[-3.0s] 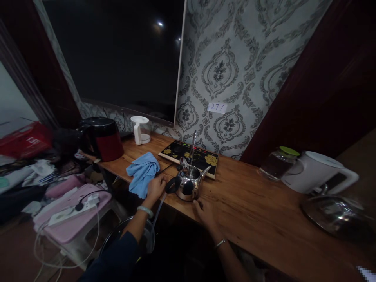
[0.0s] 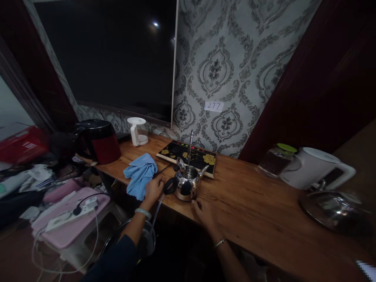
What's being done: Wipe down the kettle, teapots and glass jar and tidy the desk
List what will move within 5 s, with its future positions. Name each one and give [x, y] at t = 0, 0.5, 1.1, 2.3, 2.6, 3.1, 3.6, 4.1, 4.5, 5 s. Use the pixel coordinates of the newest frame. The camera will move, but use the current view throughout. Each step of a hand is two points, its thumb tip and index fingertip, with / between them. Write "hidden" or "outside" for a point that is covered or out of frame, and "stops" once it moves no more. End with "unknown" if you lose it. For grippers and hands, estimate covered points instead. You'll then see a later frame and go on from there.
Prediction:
left hand: [161, 182]/[164, 183] [160, 179]/[163, 181] [170, 190]/[173, 191] [182, 200]/[186, 196] [178, 185]/[176, 174] [182, 192]/[176, 178] [182, 198]/[176, 183] [186, 200]/[185, 209] stops
right hand: [193, 200]/[193, 208] [194, 201]/[194, 207] [194, 200]/[195, 201] [201, 201]/[201, 192] [198, 204]/[200, 192] [202, 197]/[200, 189] [202, 194]/[201, 185] [205, 195]/[203, 188] stops

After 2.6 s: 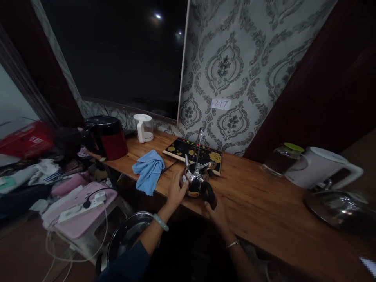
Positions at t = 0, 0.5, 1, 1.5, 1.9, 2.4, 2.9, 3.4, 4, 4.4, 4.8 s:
left hand: [186, 181]/[184, 171] [190, 188]/[183, 174] [190, 194]/[184, 179] [194, 196]/[194, 205] [195, 197]/[195, 205] [195, 197]/[195, 206] [196, 196]/[196, 204] [196, 196]/[197, 202] [196, 199]/[197, 206] stops
right hand: [205, 200]/[207, 188] [210, 193]/[207, 185] [210, 191]/[209, 181] [212, 191]/[210, 184] [212, 191]/[209, 185] [212, 191]/[210, 184] stops

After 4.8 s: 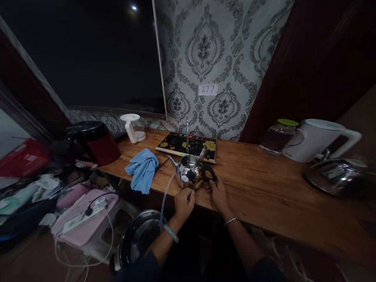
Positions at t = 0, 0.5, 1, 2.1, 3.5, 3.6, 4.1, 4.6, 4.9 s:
light blue cloth: [142, 168] [142, 168] [142, 168] [142, 168] [142, 168] [142, 168] [134, 173] [124, 181] [192, 206]
left hand: [192, 191]/[193, 199] [192, 192]/[194, 200] [191, 192]/[193, 200] [191, 191]/[193, 199] [169, 179]/[171, 182] [161, 173]/[162, 172] unknown
right hand: [209, 178]/[209, 177] [210, 177]/[209, 177] [209, 178]/[209, 175] [211, 175]/[210, 168] unknown

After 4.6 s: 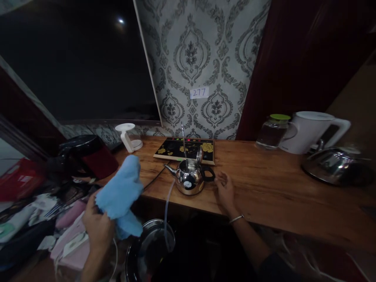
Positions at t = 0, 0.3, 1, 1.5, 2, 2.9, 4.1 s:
light blue cloth: [122, 196] [194, 214] [249, 179] [254, 185] stops
left hand: [116, 197]/[110, 191] [182, 219]/[182, 201] [168, 185]/[160, 178] [174, 177]/[172, 170] [174, 180]/[172, 172] [174, 180]/[173, 174] [178, 183]/[177, 175]
right hand: [217, 179]/[219, 173] [220, 212]/[216, 194] [246, 183]/[246, 173] [219, 185]/[218, 177] [213, 180]/[210, 175] [211, 178]/[208, 175] [212, 177]/[208, 175]

